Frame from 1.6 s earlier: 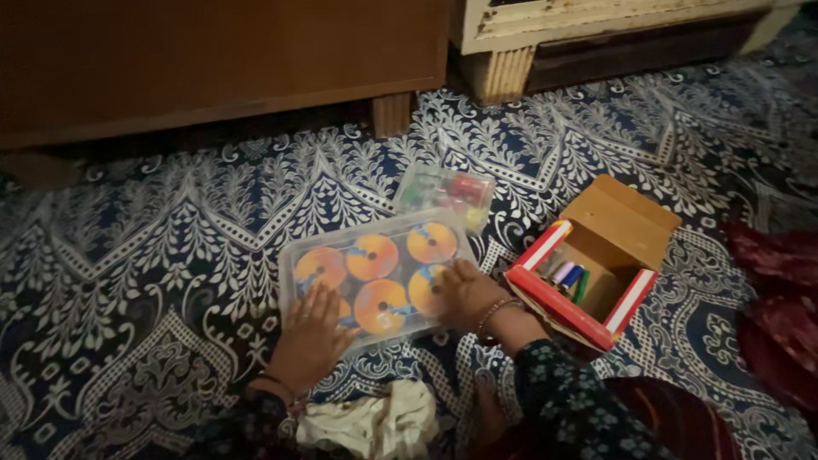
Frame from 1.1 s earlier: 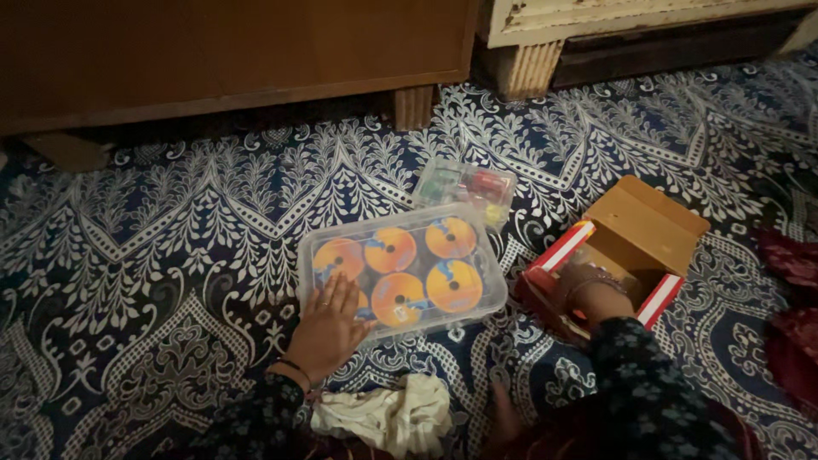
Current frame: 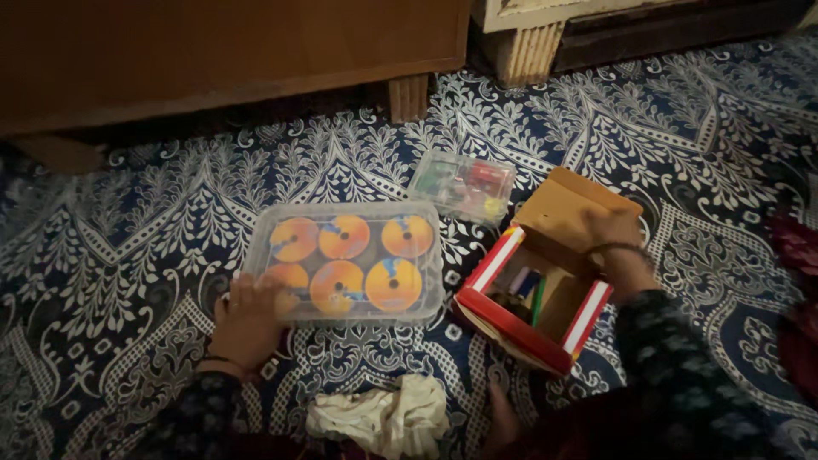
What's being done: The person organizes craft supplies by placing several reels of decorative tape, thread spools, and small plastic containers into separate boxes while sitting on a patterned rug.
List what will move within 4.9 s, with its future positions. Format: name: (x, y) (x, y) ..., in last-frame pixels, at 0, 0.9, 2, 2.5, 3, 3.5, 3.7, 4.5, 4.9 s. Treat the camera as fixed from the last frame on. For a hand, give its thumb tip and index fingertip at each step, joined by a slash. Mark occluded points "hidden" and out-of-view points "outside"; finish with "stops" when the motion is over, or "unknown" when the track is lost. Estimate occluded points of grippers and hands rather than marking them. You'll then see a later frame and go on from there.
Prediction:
red cardboard thread box: (543, 284) (526, 293) (539, 268) (515, 284) (514, 288) (510, 289) (513, 283) stops
crumpled white cloth: (381, 414) (381, 414) (381, 414) (381, 414) (381, 414) (381, 414) (381, 414) (380, 329) (70, 329)
left hand: (283, 322)/(275, 277) (407, 341)/(408, 311) (470, 223)/(468, 222) (394, 242)/(396, 244) (392, 308)/(394, 312) (102, 304)/(67, 313) (197, 273)/(175, 276) (367, 310)/(369, 283) (161, 298)/(122, 278)
right hand: (581, 223)/(593, 212) (613, 206)/(611, 208) (479, 287)/(505, 276) (458, 296)/(460, 281) (432, 337)/(426, 336) (485, 306)/(493, 295) (450, 305)/(449, 275) (428, 311)/(417, 279) (493, 315)/(488, 250)

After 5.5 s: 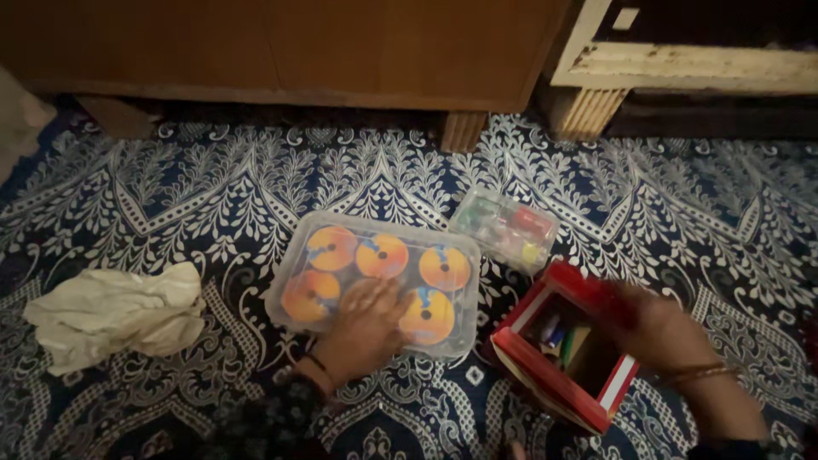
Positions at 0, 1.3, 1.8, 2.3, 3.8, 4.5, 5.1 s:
red cardboard thread box: (569, 345) (577, 335) (594, 333) (598, 329) (598, 335) (587, 331) (582, 328)
left hand: (408, 339)/(408, 294) (399, 341)/(425, 310) (397, 342)/(423, 309) (402, 346)/(424, 308) (556, 384)/(572, 350) (535, 369)/(539, 333) (529, 369)/(532, 334)
right hand: (601, 317)/(602, 284) (655, 346)/(653, 341) (647, 335)/(666, 332) (678, 363)/(677, 359) (669, 372)/(673, 365) (657, 370)/(660, 363) (649, 363)/(651, 354)

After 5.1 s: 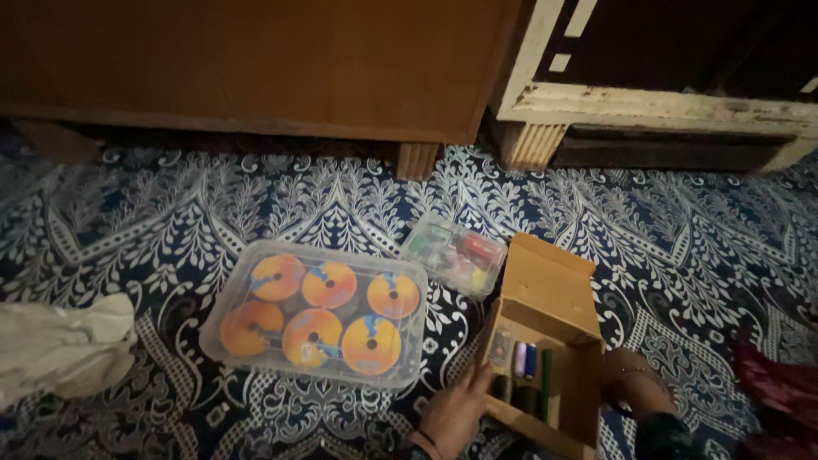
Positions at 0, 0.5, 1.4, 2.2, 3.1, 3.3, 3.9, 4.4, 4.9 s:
large clear lidded plastic box of orange reels: (317, 313) (317, 313) (333, 312) (367, 328) (370, 332) (369, 336) (365, 342) stops
left hand: (486, 403)/(488, 366) (445, 410)/(458, 368) (237, 326)/(230, 321) (290, 357)/(268, 343) (270, 354)/(264, 361) (257, 346)/(250, 361) (242, 328)/(261, 360) (262, 351)/(260, 356) (256, 349)/(259, 350)
right hand: (608, 392)/(610, 381) (549, 352)/(563, 346) (409, 356)/(431, 325) (447, 360)/(459, 368) (474, 383)/(476, 366) (463, 362)/(472, 363) (474, 344)/(473, 358) (475, 341)/(485, 345) (469, 341)/(481, 347)

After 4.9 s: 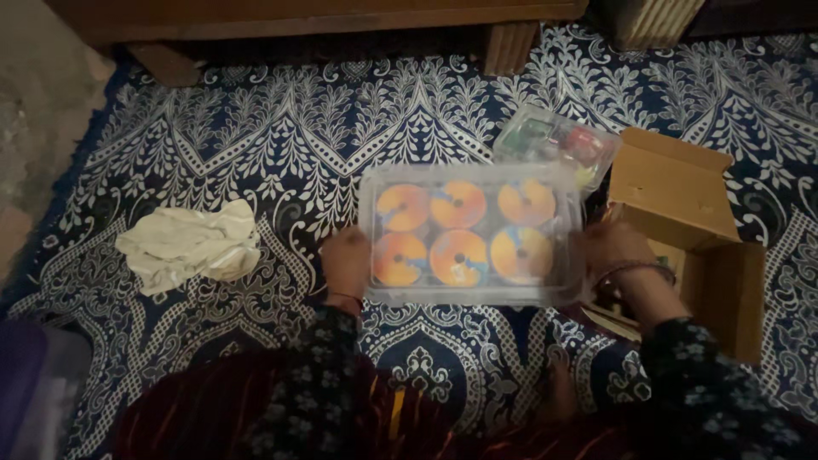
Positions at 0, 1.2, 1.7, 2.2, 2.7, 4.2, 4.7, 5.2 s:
large clear lidded plastic box of orange reels: (468, 234) (451, 237) (455, 241) (453, 247) (454, 255) (464, 250) stops
left hand: (358, 236)/(360, 237) (349, 225)/(346, 228) (363, 202)/(359, 209) (377, 197)/(370, 199) (370, 197)/(365, 195) (362, 220)/(360, 208) (366, 216)/(367, 207) (360, 204)/(371, 205)
right hand: (573, 237)/(584, 245) (571, 229)/(574, 232) (578, 207)/(578, 207) (565, 199)/(572, 184) (564, 209)/(569, 199) (571, 231)/(572, 215) (573, 231)/(570, 214) (562, 220)/(559, 221)

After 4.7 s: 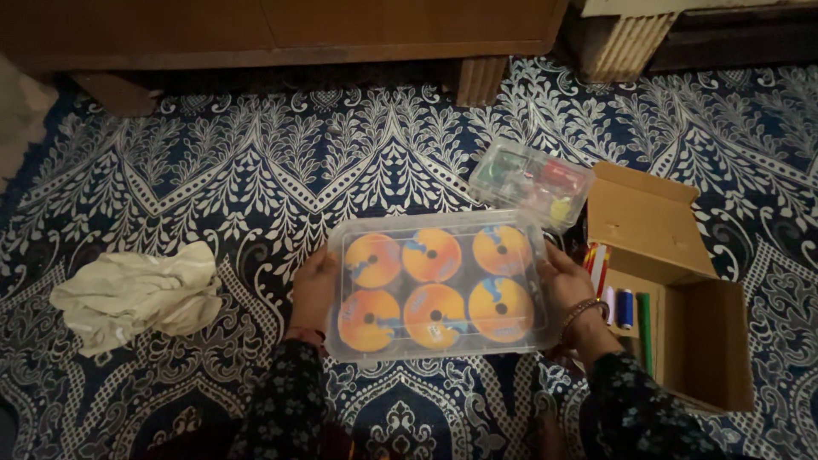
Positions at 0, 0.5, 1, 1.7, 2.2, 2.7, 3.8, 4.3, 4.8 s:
large clear lidded plastic box of orange reels: (437, 285) (433, 289) (432, 287) (443, 280) (438, 288) (442, 278) (436, 266) (436, 255) (437, 253)
left hand: (332, 255)/(333, 244) (325, 243)/(337, 243) (327, 235)/(340, 235) (334, 227)/(331, 217) (392, 363)/(384, 290) (381, 373)/(379, 291) (343, 306)/(339, 311) (349, 301)/(377, 328) (349, 296)/(369, 324)
right hand: (541, 263)/(538, 246) (529, 252)/(527, 252) (535, 227)/(537, 222) (539, 218)/(535, 215) (519, 364)/(509, 289) (522, 358)/(516, 285) (530, 300)/(544, 302) (499, 321)/(512, 268) (507, 322)/(510, 271)

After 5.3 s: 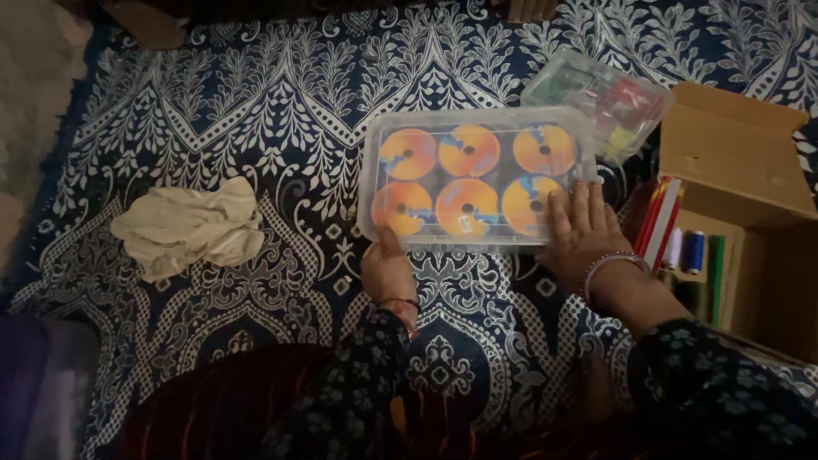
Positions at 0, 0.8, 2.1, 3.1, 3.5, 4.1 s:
large clear lidded plastic box of orange reels: (476, 179) (473, 179) (484, 189) (471, 194) (447, 193) (429, 192)
left hand: (384, 225)/(400, 243) (385, 249)/(396, 213) (371, 206)/(375, 217) (432, 255)/(428, 199) (384, 244)/(412, 204) (579, 291)/(586, 248)
right hand: (539, 252)/(560, 189) (575, 259)/(569, 210) (603, 235)/(603, 216) (645, 238)/(654, 242) (698, 215)/(699, 197) outside/(809, 256)

